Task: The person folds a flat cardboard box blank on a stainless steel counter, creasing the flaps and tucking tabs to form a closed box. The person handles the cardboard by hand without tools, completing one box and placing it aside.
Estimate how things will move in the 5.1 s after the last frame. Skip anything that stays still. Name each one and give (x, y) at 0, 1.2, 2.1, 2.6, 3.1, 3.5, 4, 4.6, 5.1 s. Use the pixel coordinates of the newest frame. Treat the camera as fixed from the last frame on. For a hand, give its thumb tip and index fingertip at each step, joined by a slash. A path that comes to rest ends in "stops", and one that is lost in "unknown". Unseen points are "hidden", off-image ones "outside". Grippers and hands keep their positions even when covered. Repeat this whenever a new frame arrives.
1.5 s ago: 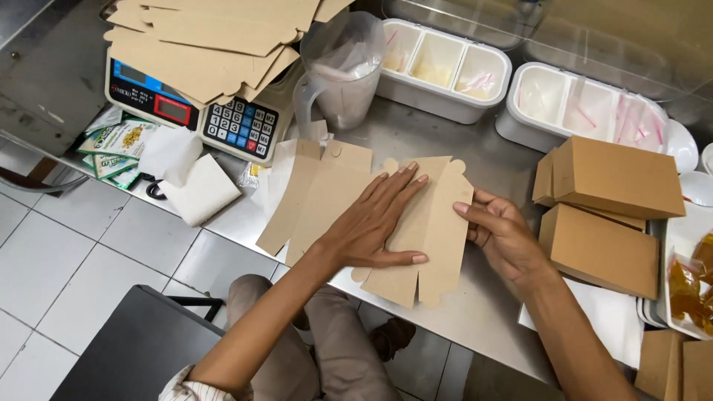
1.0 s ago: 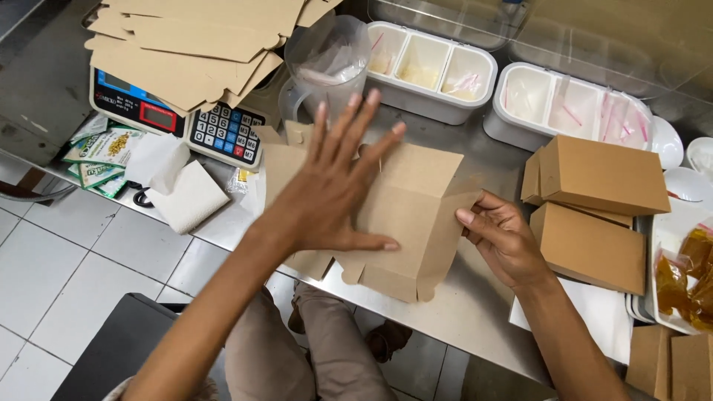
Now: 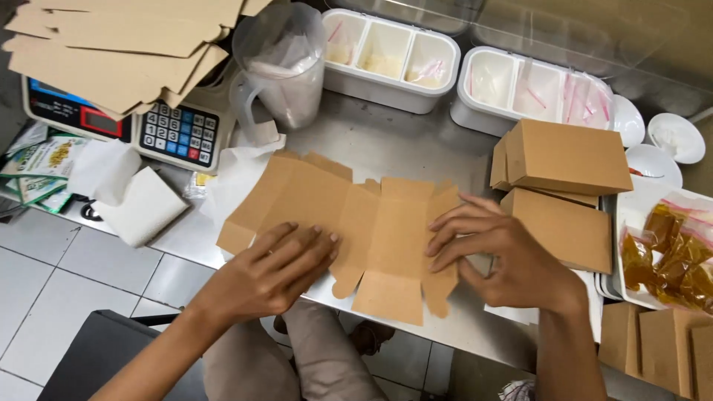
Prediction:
flat brown cardboard box blank: (348, 234) (329, 216) (330, 215) (328, 216) (331, 212) stops
left hand: (317, 267)/(335, 249) (376, 281)/(375, 231) (362, 269)/(374, 230) (386, 274)/(380, 242) (376, 249)/(376, 243) stops
right hand: (451, 258)/(437, 275) (402, 222)/(398, 189) (382, 266)/(392, 186) (378, 283)/(391, 186) (404, 229)/(403, 180) (402, 237)/(421, 170) (381, 281)/(397, 185) (421, 214)/(419, 170) (393, 261)/(403, 182)

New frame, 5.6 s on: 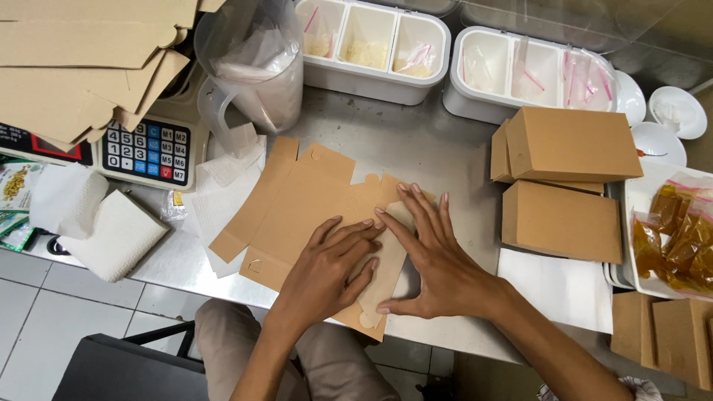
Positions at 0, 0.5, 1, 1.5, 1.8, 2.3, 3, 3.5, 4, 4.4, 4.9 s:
flat brown cardboard box blank: (325, 225) (325, 225) (325, 226) (325, 227) (326, 223) (324, 227) (331, 238) (386, 259) (343, 200) (332, 208) (326, 211)
left hand: (376, 262)/(378, 254) (377, 263)/(381, 252) (376, 264)/(381, 253) (377, 267)/(381, 253) (375, 266)/(380, 251) (378, 268)/(370, 214) (320, 293)/(319, 257) outside/(221, 365) (300, 281)/(321, 267) (282, 237)/(300, 214) (399, 253)/(388, 217)
right hand: (378, 315)/(376, 215) (416, 221)/(419, 172) (390, 292)/(387, 202) (405, 244)/(399, 190) (411, 229)/(413, 181) (406, 276)/(369, 229) (449, 246)/(407, 256) (485, 258)/(475, 235) (424, 229)/(420, 215) (409, 228)/(403, 220) (432, 208)/(421, 206)

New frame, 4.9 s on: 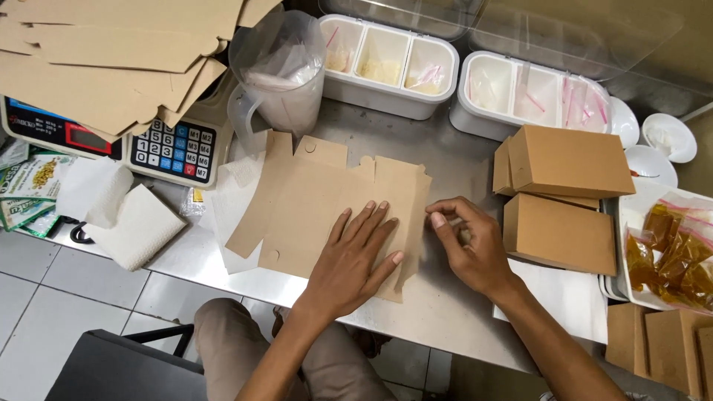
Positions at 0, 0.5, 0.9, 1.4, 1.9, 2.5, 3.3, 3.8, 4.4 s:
flat brown cardboard box blank: (338, 214) (332, 212) (333, 214) (332, 214) (332, 213) (338, 220) (328, 239) (322, 236) (322, 232)
left hand: (406, 256)/(396, 222) (382, 258)/(394, 222) (380, 261)/(395, 237) (376, 259)/(395, 237) (377, 259)/(397, 239) (400, 272)/(397, 220) (408, 336)/(391, 283) (435, 328)/(408, 277) (434, 329)/(407, 280)
right hand: (438, 215)/(427, 213) (412, 231)/(405, 216) (412, 203)/(417, 180) (393, 283)/(405, 191) (414, 224)/(427, 172) (418, 232)/(428, 184) (425, 235)/(410, 233) (415, 256)/(405, 235) (408, 260)/(397, 215)

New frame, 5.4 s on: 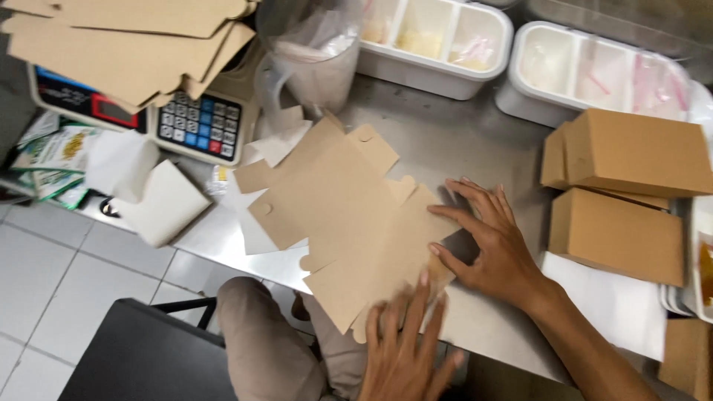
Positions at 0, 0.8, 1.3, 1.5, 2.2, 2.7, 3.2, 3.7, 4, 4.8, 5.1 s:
flat brown cardboard box blank: (348, 221) (364, 219) (366, 212) (365, 211) (361, 202) (358, 203) (363, 206) (367, 210) (372, 213) (353, 219) (349, 212)
left hand: (464, 350)/(442, 296) (389, 321)/(388, 314) (412, 308)/(401, 273) (418, 290)/(398, 261) (420, 283)/(401, 252) (435, 295)/(400, 251) (423, 289)/(402, 251) (441, 315)/(430, 297) (415, 305)/(409, 300) (347, 301)/(364, 286) (361, 304)/(380, 261)
right hand: (435, 248)/(431, 212) (464, 222)/(446, 204) (454, 226)/(438, 207) (426, 252)/(415, 216) (427, 272)/(411, 217) (425, 272)/(408, 218) (428, 275)/(412, 228) (488, 220)/(457, 215) (485, 215)/(450, 215) (447, 260)/(430, 248) (439, 259)/(443, 253)

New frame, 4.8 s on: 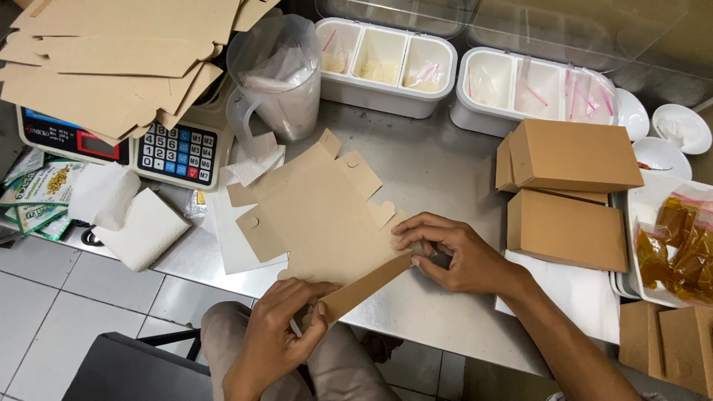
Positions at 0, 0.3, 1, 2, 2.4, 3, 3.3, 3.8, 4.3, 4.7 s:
left hand: (321, 305)/(336, 289) (335, 308)/(349, 264) (419, 305)/(395, 256) (418, 317)/(390, 261) stops
right hand: (413, 260)/(396, 250) (405, 260)/(407, 253) (402, 250)/(397, 228) (398, 254)/(387, 224) (395, 262)/(383, 216) (393, 249)/(385, 205) (389, 243)/(386, 203) (390, 237)/(389, 203) (399, 263)/(389, 206) (400, 264)/(387, 209)

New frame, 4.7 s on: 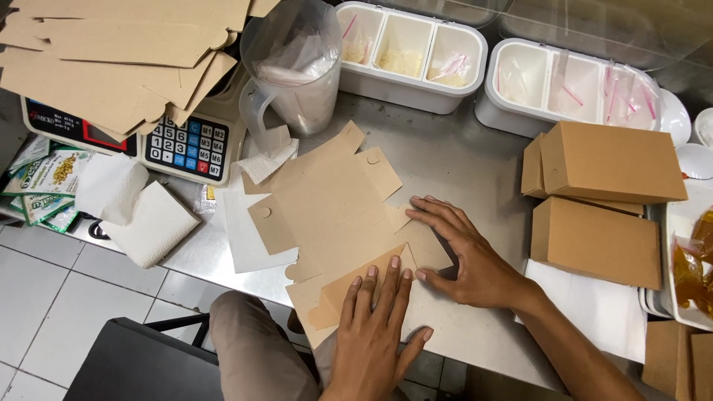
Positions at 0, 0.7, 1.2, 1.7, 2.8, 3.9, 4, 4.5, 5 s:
flat brown cardboard box blank: (334, 228) (333, 229) (333, 229) (355, 227) (335, 227) (439, 252) (437, 254) (431, 246) (426, 237)
left hand: (434, 328)/(409, 271) (432, 327)/(409, 271) (433, 327)/(408, 272) (439, 325)/(418, 274) (332, 303)/(305, 264) (400, 328)/(390, 312) (404, 342)/(401, 319) (375, 331)/(387, 309) (367, 288)/(370, 270)
right hand: (416, 271)/(405, 213) (411, 257)/(406, 212) (409, 249)/(405, 214) (428, 255)/(419, 217) (404, 249)/(396, 211) (456, 325)/(426, 284) (448, 322)/(414, 282) (446, 313)/(390, 298) (441, 305)/(390, 300)

